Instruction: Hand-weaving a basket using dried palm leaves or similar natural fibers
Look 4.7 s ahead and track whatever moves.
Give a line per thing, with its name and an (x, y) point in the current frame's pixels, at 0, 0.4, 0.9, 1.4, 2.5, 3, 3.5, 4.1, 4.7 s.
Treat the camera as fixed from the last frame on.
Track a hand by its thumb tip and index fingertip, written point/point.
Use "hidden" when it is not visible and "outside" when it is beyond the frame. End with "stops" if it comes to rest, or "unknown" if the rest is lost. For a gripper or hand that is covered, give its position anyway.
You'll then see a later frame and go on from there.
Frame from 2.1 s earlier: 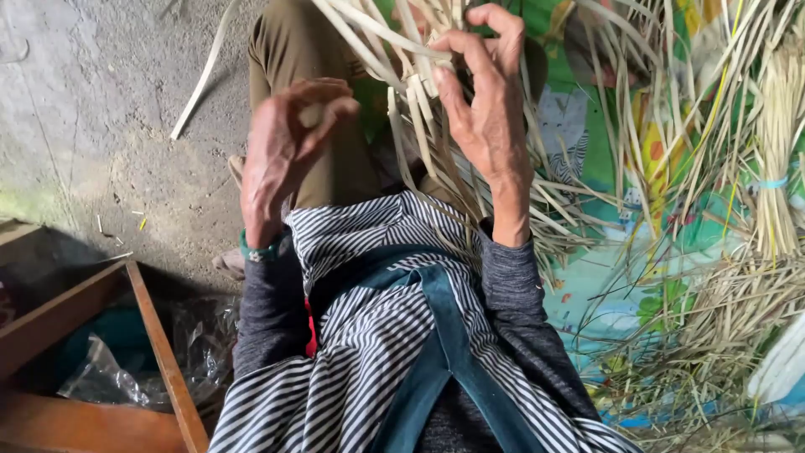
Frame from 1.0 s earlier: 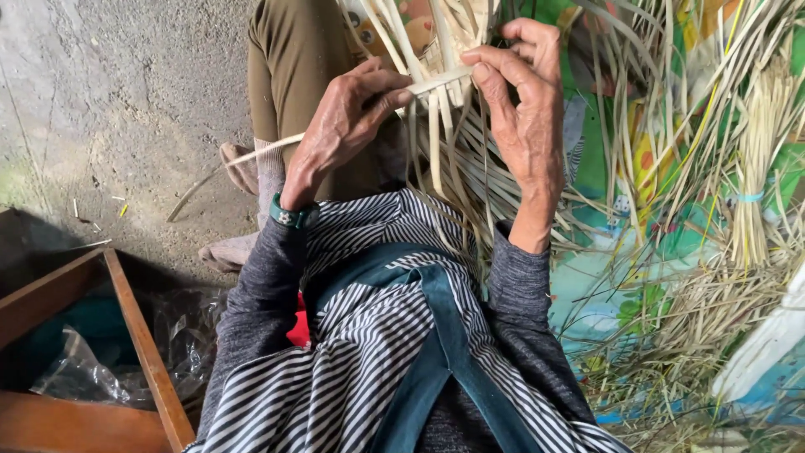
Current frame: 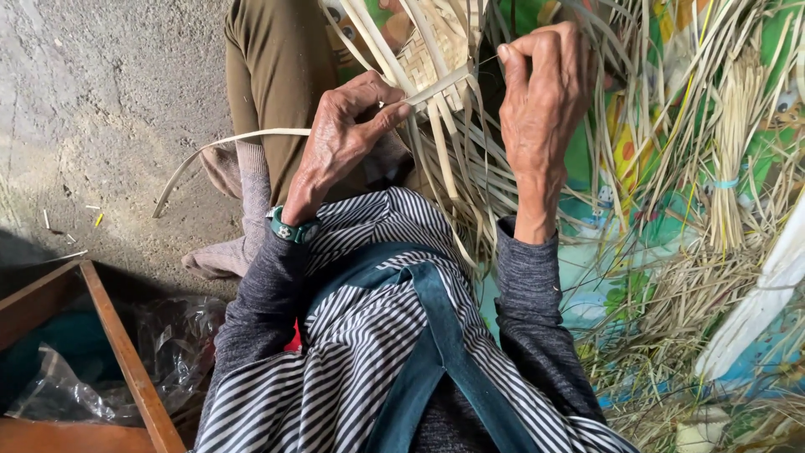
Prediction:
partly woven palm-leaf basket with loose strands: (435, 58) (431, 56) (426, 51) (432, 42) (424, 39) (387, 38) (374, 22) (371, 21) (382, 27)
left hand: (411, 113)/(411, 111) (411, 105)/(404, 112) (398, 51)/(352, 32) (451, 70)/(401, 67) (445, 37)/(429, 33) (364, 77)/(369, 80) (373, 96)/(371, 94) (377, 97)/(381, 93) (388, 97)/(385, 104)
right hand: (502, 45)/(516, 57) (497, 64)/(501, 56) (460, 85)/(461, 82) (454, 95)/(456, 90) (381, 239)/(367, 194) (416, 64)/(412, 58) (370, 77)/(377, 64) (383, 60)/(387, 72) (380, 45)/(399, 45)

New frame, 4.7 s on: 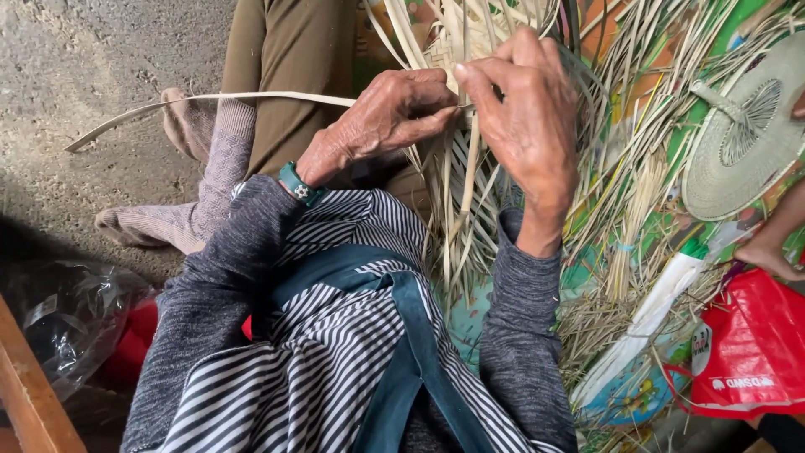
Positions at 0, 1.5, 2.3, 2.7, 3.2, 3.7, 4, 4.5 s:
partly woven palm-leaf basket with loose strands: (468, 57) (479, 61) (473, 45) (474, 38) (467, 45) (478, 51) (482, 57) (488, 44)
left hand: (454, 119)/(441, 123) (457, 108)/(447, 119) (467, 105)/(456, 115) (471, 112)/(478, 99) (472, 124)/(436, 131) (467, 111)/(457, 119) (444, 110)/(450, 114) (473, 108)/(466, 120)
right hand: (461, 71)/(471, 76) (462, 158)/(465, 166) (569, 95)/(581, 56) (468, 96)/(479, 96) (459, 38)/(466, 43) (489, 88)/(490, 80) (498, 88)/(494, 84) (498, 84)/(496, 80)

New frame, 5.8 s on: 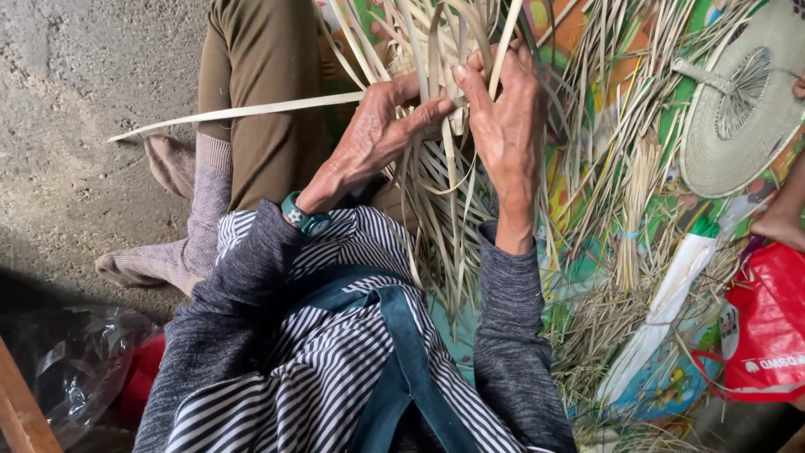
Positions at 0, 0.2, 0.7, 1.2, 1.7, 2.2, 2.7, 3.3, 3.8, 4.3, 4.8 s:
partly woven palm-leaf basket with loose strands: (440, 60) (441, 61) (433, 60) (434, 71) (436, 77) (436, 74) (432, 70) (426, 73) stops
left hand: (447, 108)/(440, 121) (446, 124)/(437, 127) (438, 107)/(449, 112) (451, 127)/(459, 116) (454, 129)/(454, 128) (452, 125)/(463, 112) (448, 130)/(458, 108) (449, 136)/(450, 130) (437, 118)/(418, 140) (443, 127)/(457, 118) (445, 152)/(457, 127)
right hand: (461, 70)/(473, 73) (460, 74)/(481, 59) (440, 167)/(445, 169) (455, 70)/(451, 76) (462, 101)/(464, 97) (449, 108)/(460, 100) (440, 88)/(450, 89) (473, 114)/(474, 103) (488, 167)/(486, 150) (446, 139)/(460, 121) (440, 102)/(453, 111)

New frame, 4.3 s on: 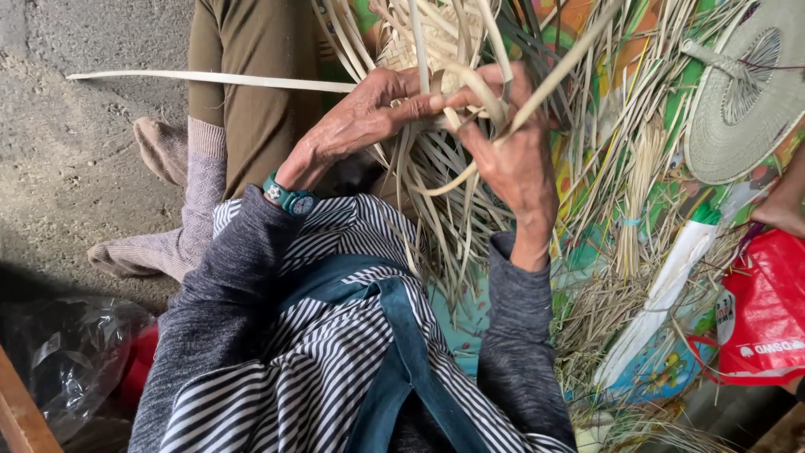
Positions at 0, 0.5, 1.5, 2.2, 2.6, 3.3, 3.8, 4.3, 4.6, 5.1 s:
left hand: (443, 106)/(458, 98) (446, 134)/(458, 108) (450, 107)/(450, 119) (442, 108)/(437, 93) (440, 103)/(437, 80) (442, 120)/(434, 113) (441, 117)/(440, 107) (450, 125)/(430, 120) (442, 106)/(414, 121) (444, 97)/(425, 105)
right hand: (447, 121)/(462, 101) (441, 81)/(455, 90) (459, 171)/(475, 157) (454, 63)/(465, 32) (447, 65)/(458, 37) (465, 39)/(469, 2) (450, 150)/(451, 159) (479, 58)/(464, 61) (495, 70)/(496, 47) (470, 90)/(462, 95)

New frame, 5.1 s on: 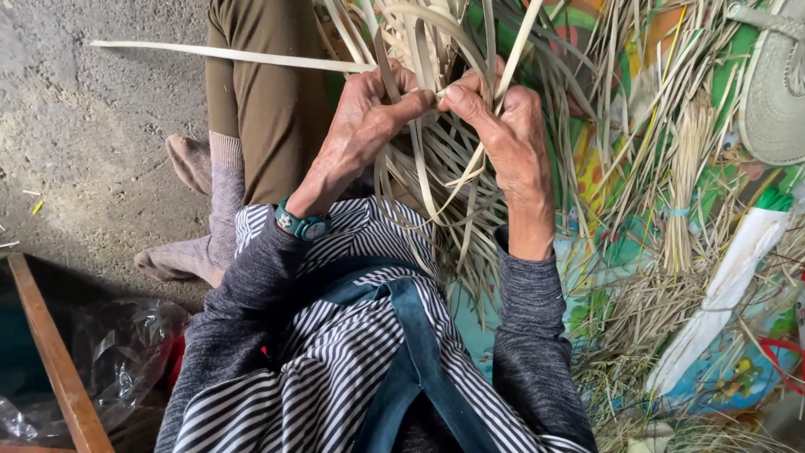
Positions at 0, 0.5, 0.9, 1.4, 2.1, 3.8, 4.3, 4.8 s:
partly woven palm-leaf basket with loose strands: (415, 50) (424, 42) (442, 39) (444, 53) (431, 57) (410, 59) (391, 70) (419, 54)
left hand: (430, 101)/(412, 110) (432, 89)/(438, 70) (444, 93)/(436, 100) (455, 102)/(442, 121) (446, 103)/(418, 128) outside unknown
right hand: (451, 93)/(446, 99) (474, 75)/(453, 70) (477, 70)/(476, 64) (474, 149)/(494, 97) (464, 196)/(469, 150) (437, 274)/(473, 199) (387, 211)/(389, 156) (389, 176)/(410, 123)

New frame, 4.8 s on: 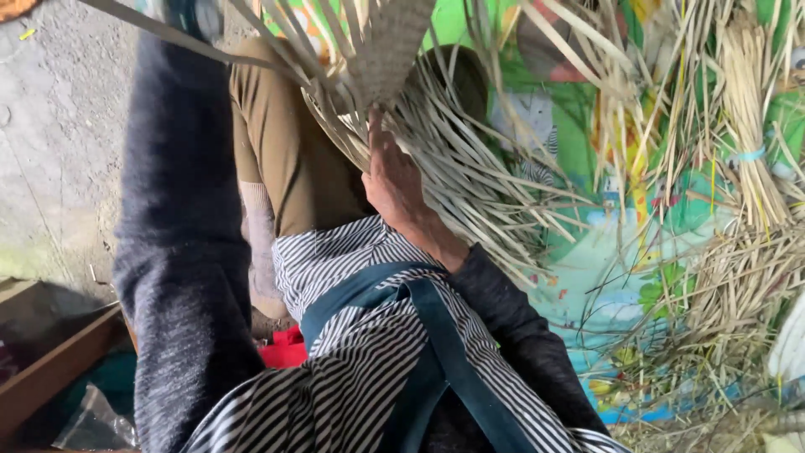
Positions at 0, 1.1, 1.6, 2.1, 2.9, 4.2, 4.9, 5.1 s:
partly woven palm-leaf basket with loose strands: (384, 50) (347, 27) (347, 11) (356, 27) (306, 53) (285, 57) (275, 60) (256, 62)
left hand: outside (340, 68)/(340, 59) (321, 98)/(295, 62) (318, 100)/(278, 46) (293, 89)/(298, 99) (305, 108)/(311, 114) (306, 124)/(317, 129) (303, 120)/(317, 123)
right hand: (377, 169)/(374, 113) (372, 174)/(394, 117) (319, 87)/(326, 77) (128, 268)/(99, 276) (318, 52)/(316, 43) (295, 75)/(311, 83) (258, 82)/(282, 79) (254, 112)/(275, 121)

